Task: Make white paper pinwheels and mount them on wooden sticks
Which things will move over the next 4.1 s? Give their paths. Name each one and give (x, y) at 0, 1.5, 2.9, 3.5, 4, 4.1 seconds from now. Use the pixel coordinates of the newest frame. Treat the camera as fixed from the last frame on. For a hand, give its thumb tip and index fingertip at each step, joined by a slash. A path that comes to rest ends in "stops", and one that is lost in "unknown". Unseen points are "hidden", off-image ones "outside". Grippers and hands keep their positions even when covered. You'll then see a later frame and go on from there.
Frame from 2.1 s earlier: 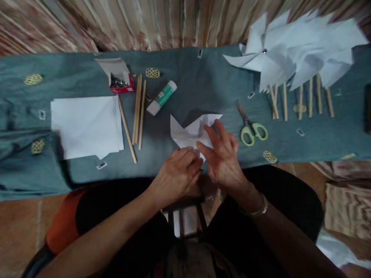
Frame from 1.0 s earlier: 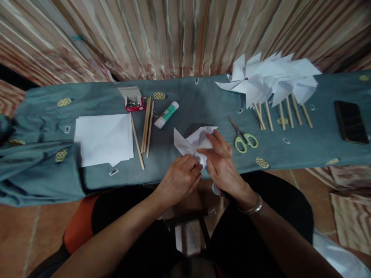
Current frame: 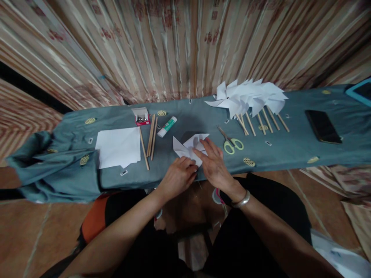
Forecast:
white paper pinwheel: (191, 151) (197, 143) (194, 152) (189, 148) (143, 127) (130, 124)
left hand: (195, 174)/(197, 170) (182, 149)/(163, 134) (196, 158)/(192, 151) (190, 150)/(186, 145) (146, 129)/(142, 127) (132, 125)/(128, 124)
right hand: (205, 160)/(193, 150) (208, 146)/(208, 136) (198, 154)/(199, 141) (192, 152)/(195, 139) (190, 141)/(191, 138) (187, 142)/(188, 140)

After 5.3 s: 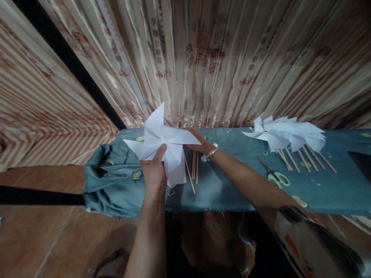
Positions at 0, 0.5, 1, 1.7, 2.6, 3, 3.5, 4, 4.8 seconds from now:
white paper pinwheel: (163, 142) (164, 141) (163, 141) (187, 141) (219, 147) (220, 147) (220, 149) (220, 150) (243, 165)
left hand: (168, 144)/(157, 137) (169, 144)/(158, 137) (168, 144)/(157, 137) (191, 144)/(182, 140) (223, 147)/(213, 141) (224, 148)/(214, 144) (223, 149)/(213, 144) (225, 150)/(214, 145) (246, 167)/(240, 165)

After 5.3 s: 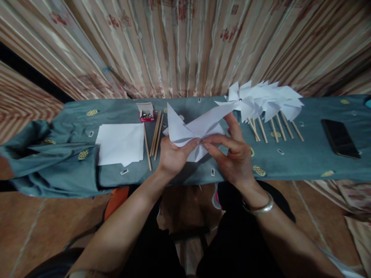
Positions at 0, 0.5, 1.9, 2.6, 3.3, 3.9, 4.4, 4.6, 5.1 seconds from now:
white paper pinwheel: (197, 138) (198, 139) (197, 140) (201, 145) (198, 148) stops
metal thumbtack: (201, 141) (202, 142) (202, 142) (204, 146) (200, 149) stops
left hand: (200, 140)/(196, 136) (202, 140)/(194, 136) (202, 142)/(194, 137) (204, 147)/(196, 142) (200, 150)/(194, 145) stops
right hand: (205, 144)/(202, 144) (205, 145)/(203, 144) (203, 144)/(202, 143) (206, 144)/(204, 140) (202, 150)/(200, 147) (201, 148)/(198, 147) stops

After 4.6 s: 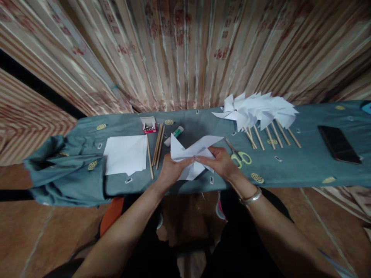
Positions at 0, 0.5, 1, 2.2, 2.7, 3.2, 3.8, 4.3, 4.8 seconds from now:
white paper pinwheel: (193, 157) (194, 157) (193, 157) (194, 151) (195, 151) (196, 150) (189, 165) (200, 164) (203, 166)
wooden stick: (160, 148) (160, 148) (160, 148) (160, 148) (160, 147) (159, 145) (176, 151) (189, 163) (191, 166)
left hand: (194, 159)/(191, 155) (196, 160)/(191, 155) (195, 160)/(192, 155) (182, 150)/(183, 147) (160, 143)/(162, 142) (159, 141)/(161, 140) (182, 151)/(178, 149) (192, 164)/(184, 169) (195, 168)/(190, 167)
right hand: (195, 159)/(194, 156) (196, 158)/(195, 156) (195, 158)/(193, 155) (198, 153)/(199, 152) (198, 153)/(199, 152) (200, 152)/(201, 152) (197, 165)/(193, 165) (214, 163)/(207, 159) (216, 165)/(211, 160)

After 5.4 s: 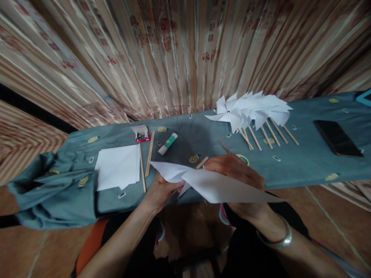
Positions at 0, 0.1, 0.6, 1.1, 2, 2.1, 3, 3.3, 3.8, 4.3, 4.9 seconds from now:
white paper pinwheel: (197, 181) (197, 182) (197, 182) (198, 182) (198, 182) (198, 182) (198, 183) (198, 180) (197, 167) (198, 162) (186, 175)
wooden stick: (187, 180) (187, 180) (187, 180) (186, 180) (187, 181) (187, 181) (187, 182) (186, 182) (174, 191) hidden hidden
left hand: (189, 181)/(183, 177) (189, 181)/(184, 177) (189, 182)/(183, 177) (189, 183)/(184, 176) (188, 182)/(183, 179) (188, 184)/(183, 182) (188, 183)/(183, 179) (188, 184)/(184, 175) (185, 182)/(184, 183) (189, 180)/(190, 181) (182, 200)/(182, 197)
right hand: (214, 178)/(204, 173) (214, 178)/(205, 172) (210, 178)/(205, 174) (212, 177)/(205, 173) (211, 181)/(207, 172) (211, 182)/(208, 173) (212, 180)/(205, 174) (207, 180)/(206, 175) (208, 170)/(206, 170) (200, 163)/(200, 160) (188, 179)/(189, 173)

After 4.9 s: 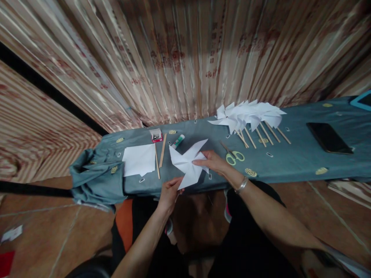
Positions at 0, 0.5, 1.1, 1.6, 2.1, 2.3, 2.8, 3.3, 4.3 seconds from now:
white paper pinwheel: (191, 162) (190, 165) (191, 165) (194, 167) (195, 167) (194, 168) (193, 175) (196, 178) (196, 177)
wooden stick: hidden hidden hidden hidden hidden (184, 202) (189, 211) (190, 214) (193, 213)
left hand: (188, 179)/(188, 180) (187, 181)/(187, 181) (188, 183)/(189, 181) (191, 184)/(192, 182) (192, 184)/(193, 183) (192, 187)/(193, 184) (194, 200)/(194, 205) (195, 203)/(195, 206) (198, 201)/(198, 208)
right hand: (192, 164)/(193, 162) (192, 167)/(192, 164) (193, 167)/(194, 165) (195, 168)/(195, 165) (196, 168)/(197, 166) (194, 169)/(196, 168) (195, 176)/(197, 174) (198, 179)/(202, 176) (199, 179)/(203, 175)

